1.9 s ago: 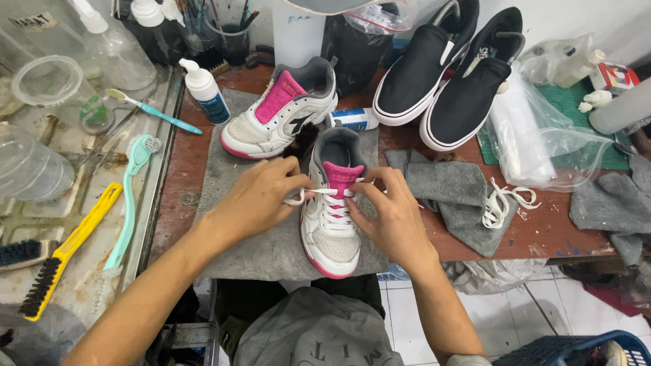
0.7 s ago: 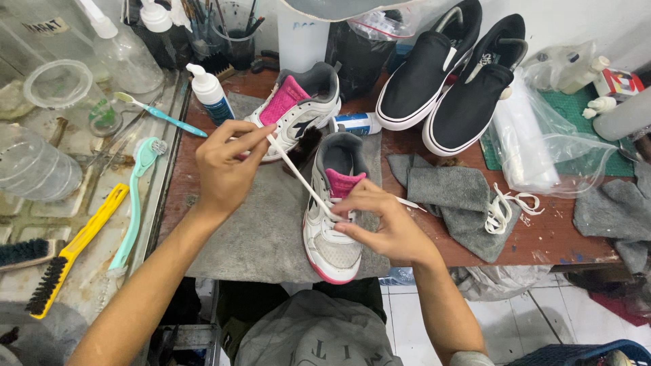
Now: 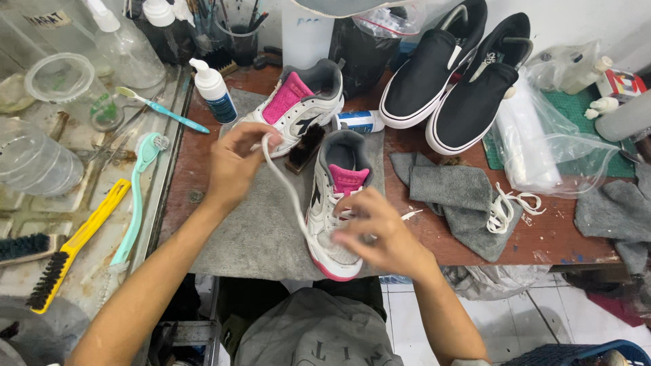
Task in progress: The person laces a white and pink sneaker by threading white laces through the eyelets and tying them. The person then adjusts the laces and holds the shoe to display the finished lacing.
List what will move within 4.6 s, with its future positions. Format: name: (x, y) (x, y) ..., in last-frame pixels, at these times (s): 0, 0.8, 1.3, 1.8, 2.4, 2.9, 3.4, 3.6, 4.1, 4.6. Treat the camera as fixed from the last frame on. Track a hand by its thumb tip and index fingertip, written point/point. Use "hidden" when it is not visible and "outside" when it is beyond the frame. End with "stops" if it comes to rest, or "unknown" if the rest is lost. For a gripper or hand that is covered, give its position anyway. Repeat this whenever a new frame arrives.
white shoelace: (298, 203) (322, 211) (354, 193) (361, 199) (357, 206) (357, 206) (357, 208) (358, 206) (361, 181) (359, 183)
left hand: (280, 138)/(276, 127) (321, 197)/(321, 191) (319, 196)/(317, 191) (331, 203)/(330, 185) (363, 182)/(366, 171) (367, 184)/(366, 177) (360, 182)/(365, 174) (363, 175)/(360, 173) (324, 113)/(321, 107) (344, 143)/(343, 136)
right hand: (332, 238)/(338, 239) (337, 191)/(334, 183) (446, 143)/(442, 144) (474, 151)/(488, 128) (381, 189)/(380, 185) (381, 184)/(379, 184) (379, 178)/(378, 156) (386, 175)/(371, 166) (379, 183)/(376, 180) (380, 183)/(378, 177)

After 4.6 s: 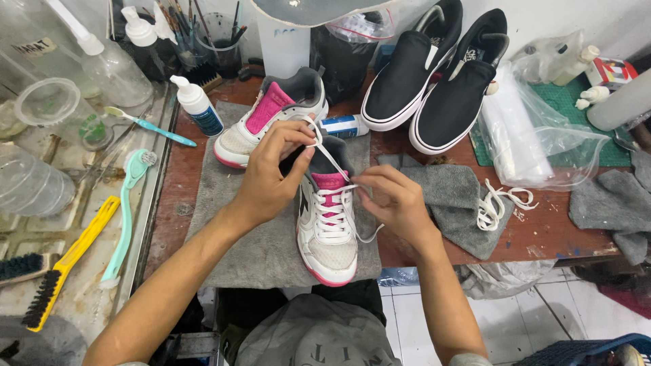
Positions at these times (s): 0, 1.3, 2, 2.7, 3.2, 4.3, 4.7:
white shoelace: (333, 188) (371, 194) (312, 194) (319, 210) (320, 212) (307, 211) (310, 212)
left hand: (313, 149)/(312, 143) (330, 212)/(347, 208) (239, 165)/(252, 176) (304, 195)/(312, 183) (308, 196)/(313, 179) (309, 181)/(306, 166) (316, 186)/(311, 174)
right hand: (356, 187)/(353, 180) (400, 162)/(396, 159) (327, 194)/(325, 190) (322, 184)/(323, 195) (323, 190)/(329, 204) (327, 186)/(323, 180) (325, 187)/(322, 178)

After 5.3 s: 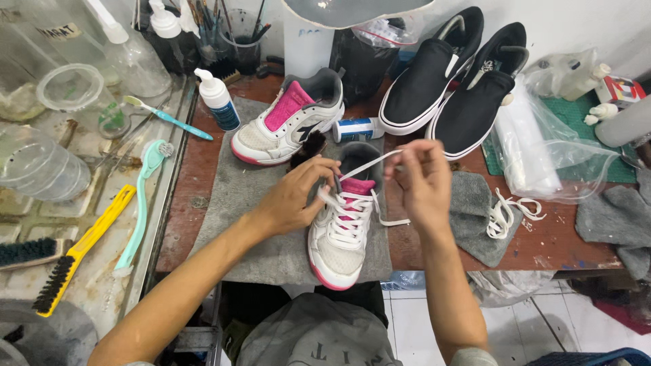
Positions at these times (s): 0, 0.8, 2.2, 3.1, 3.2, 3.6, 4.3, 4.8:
white and pink sneaker: (345, 219) (350, 221) (339, 200) (318, 201) (318, 204) (316, 201) (330, 190) (339, 200)
white shoelace: (351, 201) (360, 211) (336, 206) (319, 192) (318, 191) (329, 182) (344, 165) (350, 216)
left hand: (328, 190)/(330, 186) (337, 197)/(346, 177) (361, 185)/(340, 192) (331, 177)/(324, 193) (339, 166)/(323, 183) (323, 168)/(291, 187) (280, 162)/(276, 142) (288, 228)/(303, 209)
right hand: (409, 152)/(405, 148) (408, 223)/(412, 214) (397, 180)/(390, 162) (384, 191)/(376, 184) (382, 195)/(372, 187) (381, 194)/(367, 194) (410, 186)/(369, 202) (430, 178)/(401, 170)

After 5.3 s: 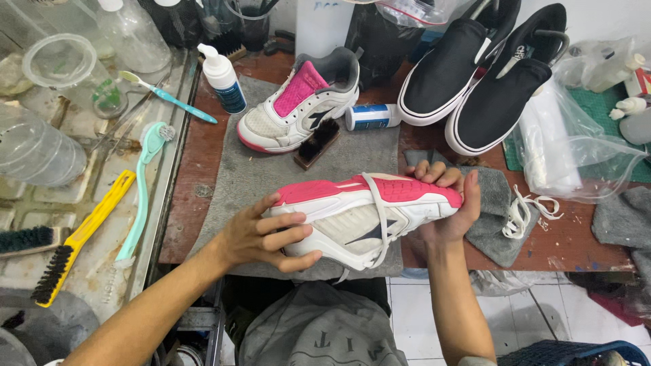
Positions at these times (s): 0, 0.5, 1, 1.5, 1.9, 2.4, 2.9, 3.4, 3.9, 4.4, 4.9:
white and pink sneaker: (358, 218) (346, 181) (321, 169) (319, 168) (320, 167) (319, 167) (320, 164) (319, 162) (339, 172) (354, 191) (359, 190)
white shoelace: (380, 229) (367, 177) (334, 152) (331, 149) (332, 147) (321, 146) (323, 143) (327, 138) (347, 169) (365, 186) (371, 194)
left hand: (311, 255)/(320, 257) (308, 227)/(281, 175) (288, 182)/(251, 127) (288, 182)/(250, 127) (287, 181)/(250, 125) (269, 166)/(238, 147) (274, 153)/(248, 142) (280, 168)/(249, 136) (304, 220)/(299, 171) (300, 248)/(302, 234) (310, 230)/(313, 233)
right hand: (477, 177)/(439, 189) (447, 131)/(400, 127) (412, 143)/(370, 142) (408, 139)/(371, 141) (406, 140)/(372, 142) (417, 156)/(378, 137) (414, 149)/(382, 134) (416, 149)/(392, 119) (419, 139)/(397, 114) (431, 133)/(393, 129) (414, 159)/(398, 138)

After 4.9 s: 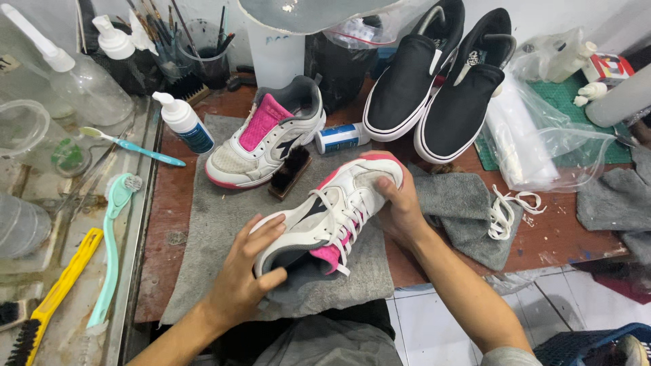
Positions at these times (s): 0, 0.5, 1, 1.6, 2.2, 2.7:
white and pink sneaker: (329, 219) (310, 204) (304, 208) (282, 222) (273, 231) (273, 234)
white shoelace: (342, 221) (310, 215) (309, 218) (288, 234) (280, 241) (281, 245)
left hand: (285, 267)/(287, 270) (259, 234)/(248, 206) (283, 253)/(283, 225) (291, 251)/(303, 226) (281, 247)/(291, 223) (284, 251)/(296, 223)
right hand: (377, 180)/(362, 159) (385, 179)/(363, 161) (382, 186)/(351, 170) (364, 199)/(328, 181) (339, 192)/(308, 183) (341, 196)/(308, 185)

